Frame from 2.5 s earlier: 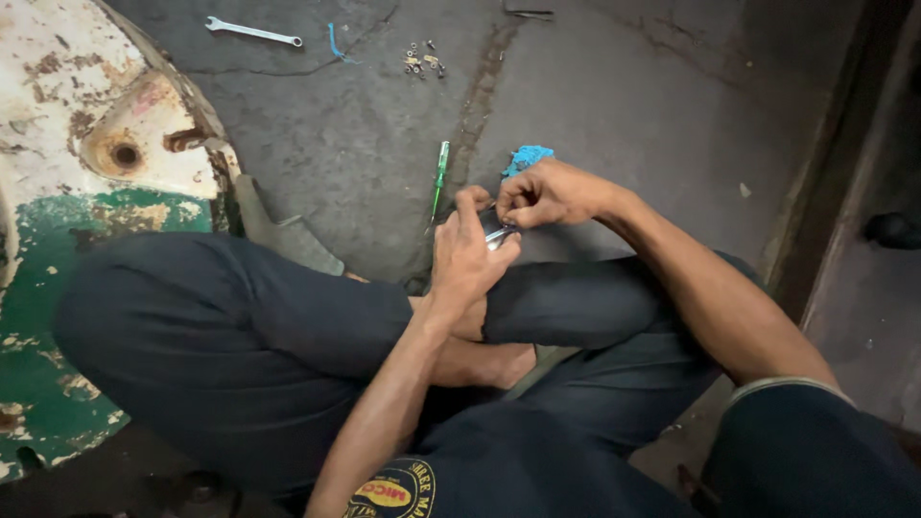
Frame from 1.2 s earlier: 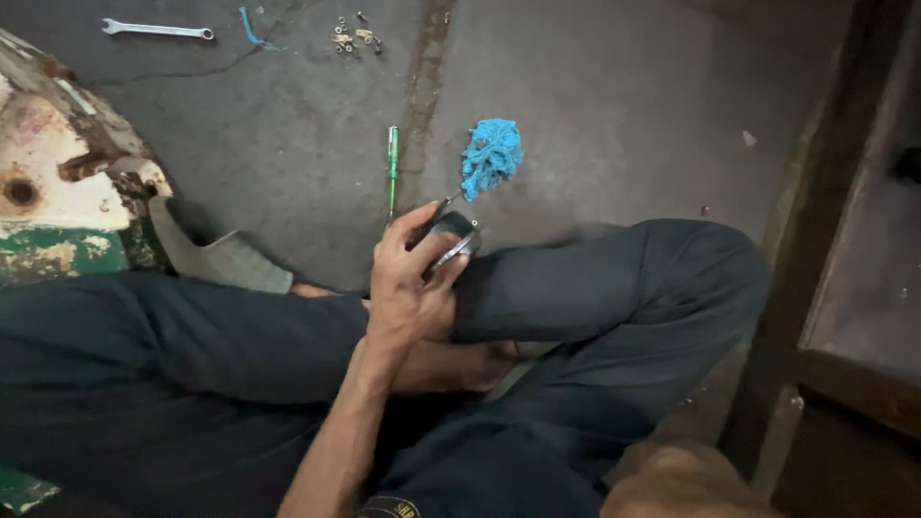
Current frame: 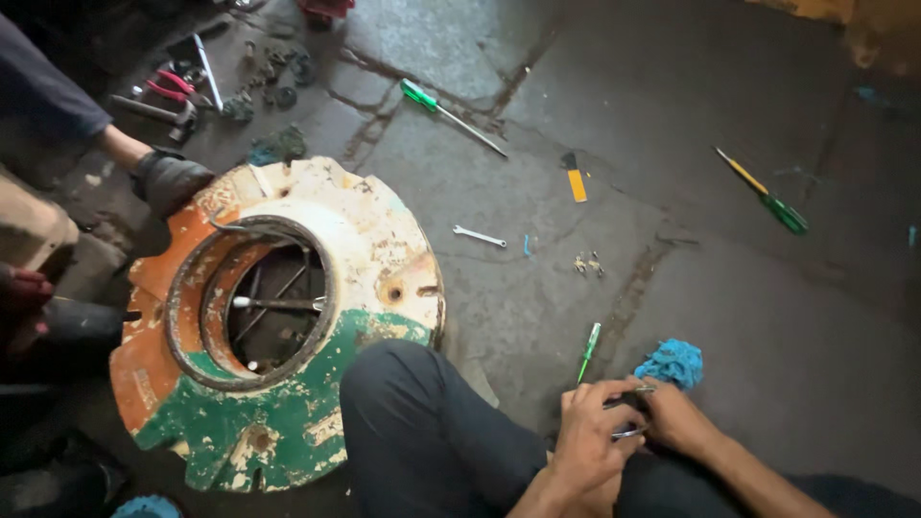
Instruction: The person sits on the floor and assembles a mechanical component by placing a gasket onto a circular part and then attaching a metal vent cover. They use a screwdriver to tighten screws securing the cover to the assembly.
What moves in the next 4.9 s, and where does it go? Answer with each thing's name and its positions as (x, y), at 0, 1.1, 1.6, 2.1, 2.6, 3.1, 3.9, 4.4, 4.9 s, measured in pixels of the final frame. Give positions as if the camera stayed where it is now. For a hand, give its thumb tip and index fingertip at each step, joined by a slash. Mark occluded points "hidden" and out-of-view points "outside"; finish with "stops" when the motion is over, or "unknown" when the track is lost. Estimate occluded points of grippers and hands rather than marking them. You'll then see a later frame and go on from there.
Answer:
round horn with chrome vent cover: (625, 417) (597, 425) (618, 429) (660, 466) (656, 465) (660, 464) (660, 465) (654, 459) (654, 458)
tiny metal nut: hidden (658, 452) (674, 452) (691, 452) (673, 469) (681, 469) (679, 471) (671, 460) hidden
left hand: (640, 441)/(639, 423) (590, 415)/(580, 403) (629, 437)/(622, 422) (676, 486)/(674, 464) (677, 488)/(666, 446) (680, 489)/(669, 452) (681, 488)/(668, 451) (675, 478)/(667, 450) (675, 475)/(668, 458)
right hand: (634, 417)/(621, 391) (659, 439)/(666, 428) (669, 441)/(662, 426) (701, 452)/(714, 450) (683, 466)/(689, 463) (689, 466)/(697, 461) (688, 469)/(688, 464) (702, 457)/(694, 428) (715, 443)/(706, 414)

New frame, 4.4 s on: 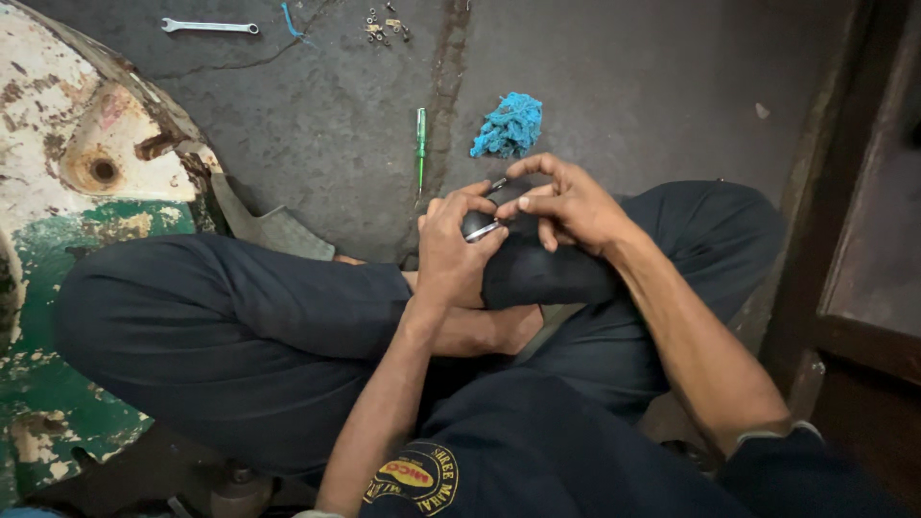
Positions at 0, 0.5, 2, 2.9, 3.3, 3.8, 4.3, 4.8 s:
round horn with chrome vent cover: (481, 224) (480, 224) (433, 204) stops
small green tester screwdriver: (422, 148) (422, 148) (426, 153) (410, 167) (413, 165) (401, 177) (409, 175) (418, 170)
left hand: (504, 235)/(491, 211) (503, 232)/(493, 218) (413, 180)/(396, 176) (418, 180)/(403, 178) stops
right hand: (526, 204)/(516, 176) (537, 185)/(526, 157) (436, 150)/(436, 104) (416, 166)/(401, 131) (404, 173)/(391, 138) (410, 187)/(388, 155) (401, 180)/(385, 143) (405, 177)/(393, 129)

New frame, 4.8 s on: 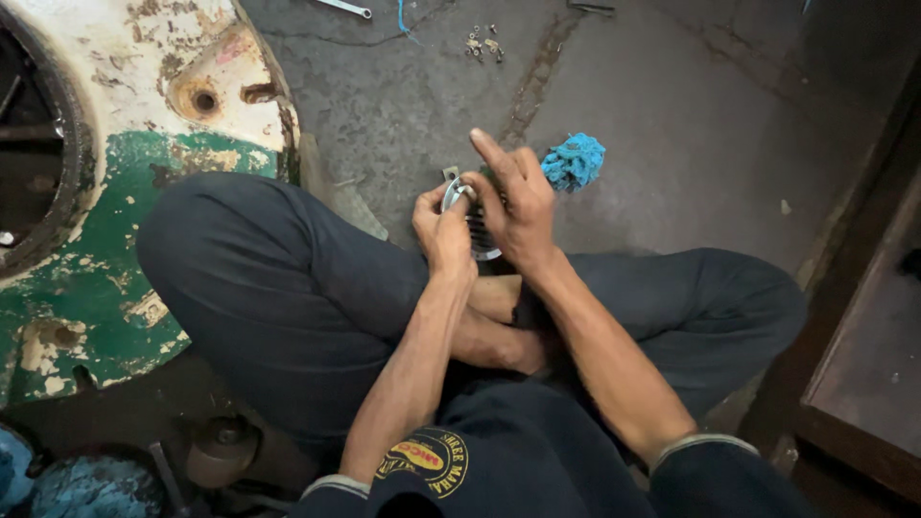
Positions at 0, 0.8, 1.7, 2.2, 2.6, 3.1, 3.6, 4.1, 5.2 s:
right hand: (472, 178)/(479, 131) (471, 179)/(488, 128) (475, 168)/(482, 119) (473, 168)/(480, 121) (478, 176)/(482, 128) (482, 164)/(486, 122) (482, 172)/(488, 125) (481, 174)/(484, 134) (486, 184)/(508, 194)

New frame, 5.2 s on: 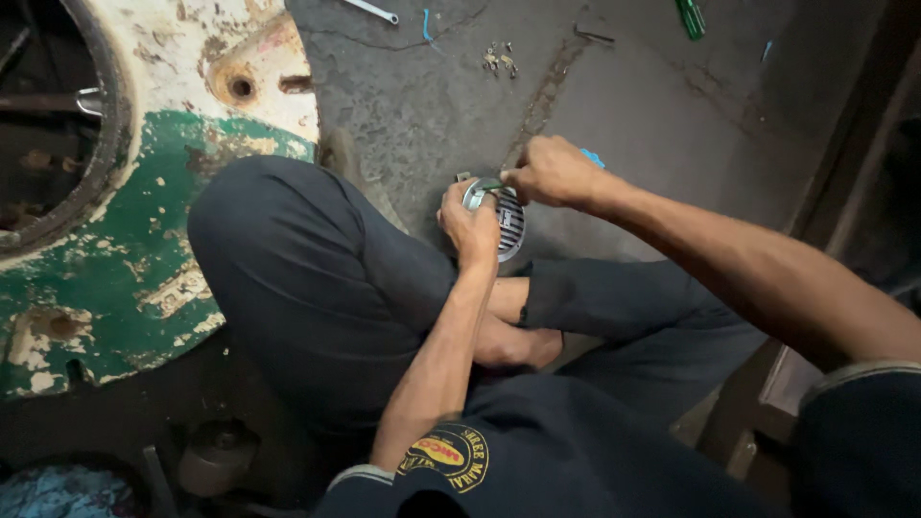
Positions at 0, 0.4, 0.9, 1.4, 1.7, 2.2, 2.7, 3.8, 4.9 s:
round horn with chrome vent cover: (494, 220) (493, 224) (494, 234) (483, 218) (483, 195) (480, 185) (475, 175) stops
small green tester screwdriver: (498, 186) (492, 191) (498, 203) (603, 167) (640, 191) (598, 157) (506, 47) (530, 138) (520, 156)
left hand: (491, 195)/(476, 184) (487, 199)/(474, 186) (486, 200)/(472, 188) (460, 191)/(457, 187) (447, 194)/(440, 188) (448, 189)/(435, 179) (444, 179)/(432, 165) (448, 174)/(442, 160) (446, 178)/(441, 167)
right hand: (508, 185)/(526, 196) (515, 204)/(517, 186) (501, 191)/(517, 202) (620, 171)/(603, 190) (648, 193)/(629, 202) (581, 166)/(579, 157) (506, 63)/(512, 52) (519, 159)/(522, 160) (513, 165)/(515, 176)

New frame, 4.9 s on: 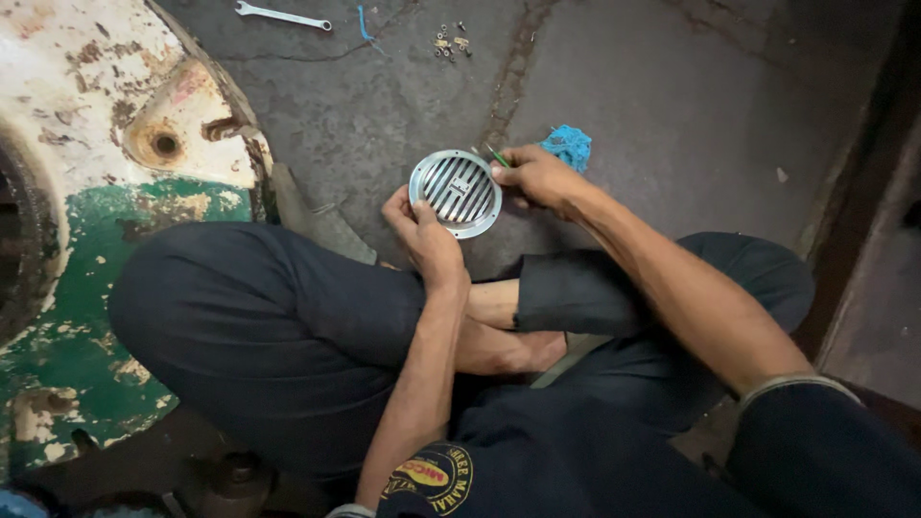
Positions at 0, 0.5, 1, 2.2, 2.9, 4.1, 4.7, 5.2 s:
round horn with chrome vent cover: (455, 193) (459, 198) (481, 199) (462, 183) (447, 170) (449, 185) (449, 200) hidden
small green tester screwdriver: (501, 160) (507, 154) (529, 138) hidden (439, 126) (470, 127) hidden hidden
left hand: (418, 201)/(414, 187) (424, 212)/(414, 198) (490, 197)/(467, 163) (474, 190)/(461, 142) (467, 187)/(445, 144) (457, 172)/(429, 143) (449, 185)/(437, 159) (405, 109)/(385, 85)
right hand: (493, 172)/(498, 183) (495, 169)/(493, 164) (527, 165)/(529, 133) (491, 189)/(493, 168) (470, 182)/(475, 165) (481, 120)/(484, 101) (451, 83)/(433, 30) (439, 126)/(439, 118)

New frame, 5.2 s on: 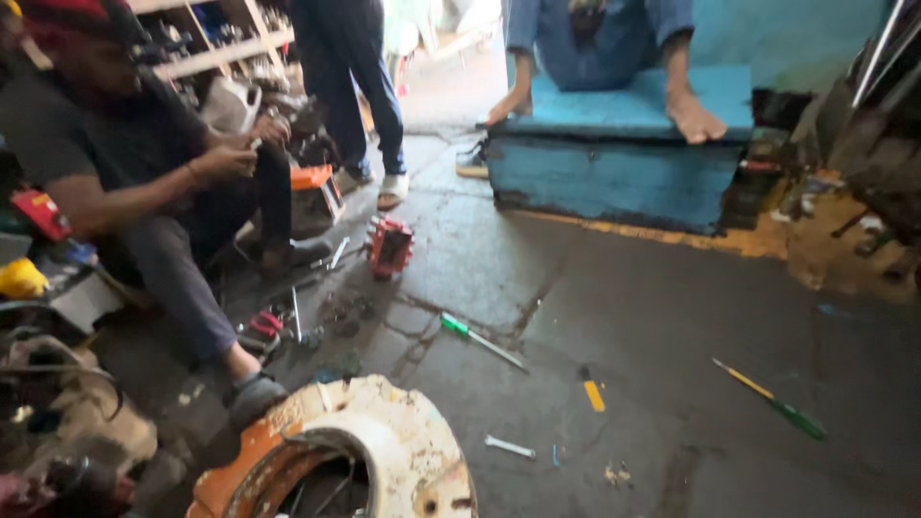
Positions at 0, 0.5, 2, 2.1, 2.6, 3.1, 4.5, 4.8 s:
left hand: (588, 467)/(575, 449) (581, 472)/(582, 470) outside/(625, 506) outside/(626, 506) outside/(624, 507) outside/(623, 509) outside/(618, 502) outside/(619, 502)
right hand: (616, 486)/(616, 479) (596, 514)/(594, 502) (639, 513)/(643, 501) (639, 514)/(644, 501) (636, 515)/(639, 504) (635, 516)/(633, 503) stops

